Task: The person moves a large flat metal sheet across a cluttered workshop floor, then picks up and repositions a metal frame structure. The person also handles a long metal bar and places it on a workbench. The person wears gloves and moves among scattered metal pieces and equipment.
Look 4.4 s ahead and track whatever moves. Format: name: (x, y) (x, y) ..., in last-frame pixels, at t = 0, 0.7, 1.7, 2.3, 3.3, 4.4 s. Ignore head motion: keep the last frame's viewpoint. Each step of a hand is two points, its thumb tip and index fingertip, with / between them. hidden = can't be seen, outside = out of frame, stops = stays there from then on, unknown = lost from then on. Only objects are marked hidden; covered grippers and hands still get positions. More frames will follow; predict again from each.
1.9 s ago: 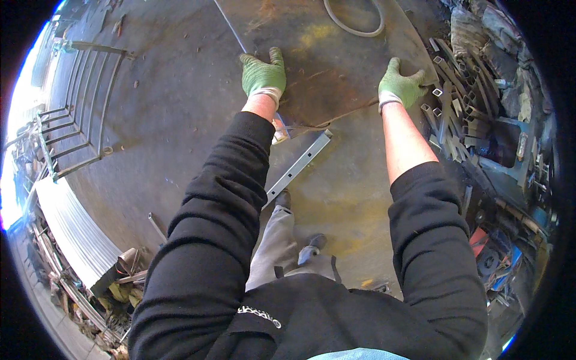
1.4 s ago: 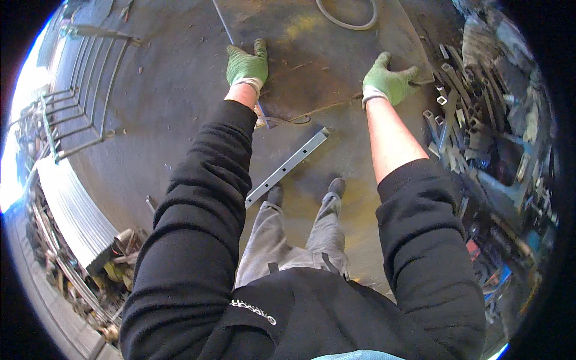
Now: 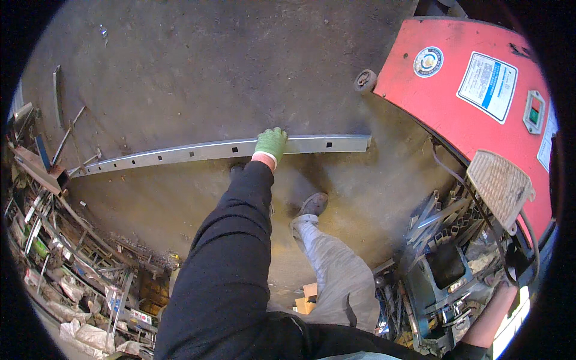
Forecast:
long galvanized bar with square holes: (225, 149) (168, 210) (138, 223) (46, 192) hidden hidden
left hand: (280, 142)/(281, 137) (281, 224)/(282, 216) (191, 282)/(190, 263) (63, 222)/(54, 178) unknown
right hand: (530, 243)/(530, 234) (526, 201)/(520, 191) (475, 258)/(460, 255) unknown

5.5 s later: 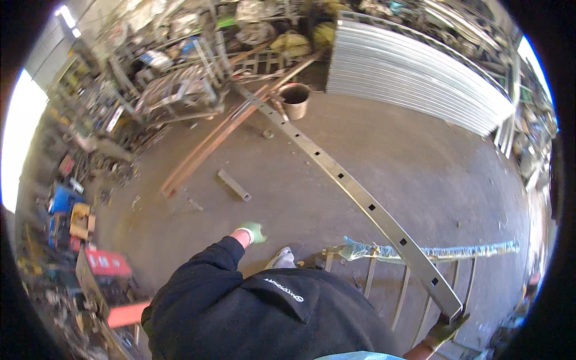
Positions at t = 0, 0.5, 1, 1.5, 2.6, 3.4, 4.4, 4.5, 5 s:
long galvanized bar with square holes: (347, 183) (328, 170) (274, 159) (241, 136) hidden hidden hidden hidden hidden
left hand: (265, 239)/(260, 230) (237, 282)/(234, 281) (212, 322)/(212, 324) (215, 321)/(218, 324) (221, 343)/(223, 342) (171, 337)/(176, 339) (110, 297)/(114, 301) (104, 289)/(107, 292) (79, 250)/(78, 253)
right hand: (461, 315)/(464, 307) (372, 254)/(374, 246) (266, 232)/(273, 232) (229, 211)/(236, 215) (180, 226)/(188, 226) (169, 234)/(176, 233) (133, 225)/(139, 226) (131, 225)/(137, 227) (126, 199)/(131, 201)

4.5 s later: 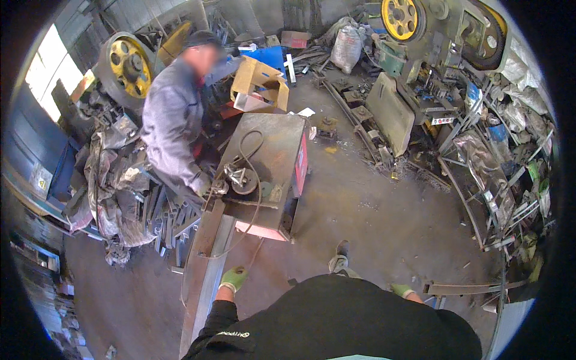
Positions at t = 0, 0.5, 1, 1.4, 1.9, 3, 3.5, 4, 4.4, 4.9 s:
left hand: (248, 272)/(243, 271) (283, 207)/(272, 201) (282, 146)/(271, 137) (292, 156)/(279, 159) (313, 146)/(303, 148) (290, 146)/(274, 159) (292, 143)/(276, 156) (294, 140)/(278, 151) (293, 140)/(277, 151) (290, 131)/(277, 143)
right hand: (388, 285)/(388, 290) (397, 233)/(397, 240) (403, 214)/(402, 214) (415, 204)/(415, 203) (408, 139)/(409, 146) (360, 87)/(363, 92) (349, 84)/(353, 89) (343, 88)/(347, 91) (349, 94)/(352, 99) (377, 100)/(378, 104)

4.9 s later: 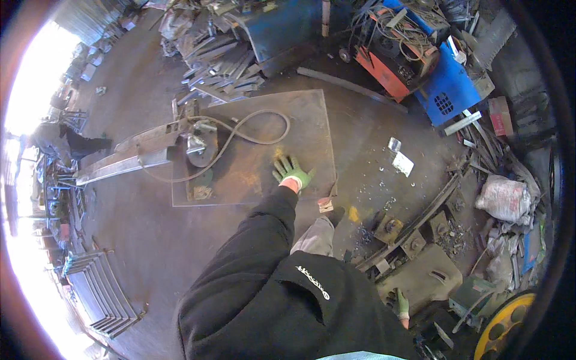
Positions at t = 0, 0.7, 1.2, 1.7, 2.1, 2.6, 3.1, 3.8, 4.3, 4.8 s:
red wheeled bending machine with flat steel top and long arm: (254, 151) (254, 151) (254, 151) (265, 153) (270, 156) (272, 151) (265, 147) (194, 162) (180, 171) (205, 165)
left hand: (311, 170)/(290, 157) (220, 217)/(217, 215) (158, 178)/(149, 166) (154, 175)/(143, 154) (158, 170)/(150, 148) (165, 168)/(156, 147) (171, 170)/(165, 141) (143, 184)/(145, 157) (114, 153)/(114, 142) (111, 137)/(113, 130)
right hand: (397, 288)/(393, 289) (355, 300)/(349, 300) (319, 194)/(322, 202) (316, 188)/(318, 208) (325, 189)/(330, 207) (333, 182)/(340, 199) (239, 188)/(260, 203) (187, 199)/(199, 210) (156, 197)/(166, 212) (154, 197)/(166, 211)

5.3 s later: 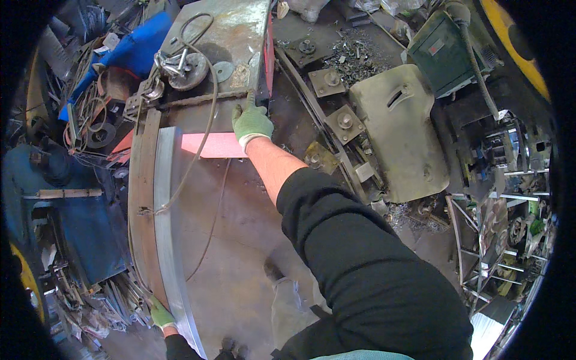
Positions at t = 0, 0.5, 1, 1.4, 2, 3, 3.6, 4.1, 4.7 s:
red wheeled bending machine with flat steel top and long arm: (212, 67) (216, 64) (214, 65) (218, 54) (218, 58) (261, 119) stops
left hand: (154, 299)/(150, 297) (182, 313)/(183, 315) (182, 309)/(184, 311) (183, 310)/(184, 314) (179, 294)/(179, 297) (212, 269)/(210, 277) (265, 95)/(251, 70) (265, 93)/(247, 69) (241, 84)/(237, 67)
right hand: (238, 108)/(255, 91) (252, 95)/(275, 95) (253, 84)/(274, 94) (254, 84)/(271, 96) (325, 216)/(330, 214) (402, 186)/(400, 194) (373, 196)/(370, 203) (394, 229)/(392, 237) (362, 179)/(362, 180)

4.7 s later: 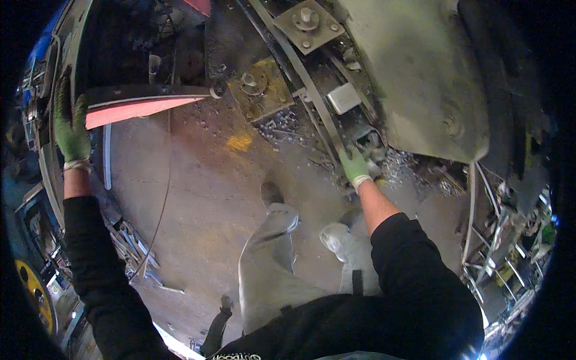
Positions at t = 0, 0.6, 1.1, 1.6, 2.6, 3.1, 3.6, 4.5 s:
long narrow dark steel frame: (306, 85) (285, 59) (282, 53) (287, 55) (292, 67) (302, 67) (308, 71) (356, 45)
left hand: (80, 95)/(68, 75) (98, 185)/(73, 164) (126, 243)/(94, 231) (134, 255)/(101, 240) (134, 257)/(100, 244) (131, 257)/(100, 244) (132, 255)/(102, 243) (131, 250)/(108, 242)
right hand: (341, 150)/(345, 147) (330, 146)/(338, 147) (332, 167)/(347, 166) (336, 172)/(348, 171) (336, 182)/(346, 180) (351, 178)/(359, 175) (355, 192)/(362, 185) (429, 161)/(439, 155)

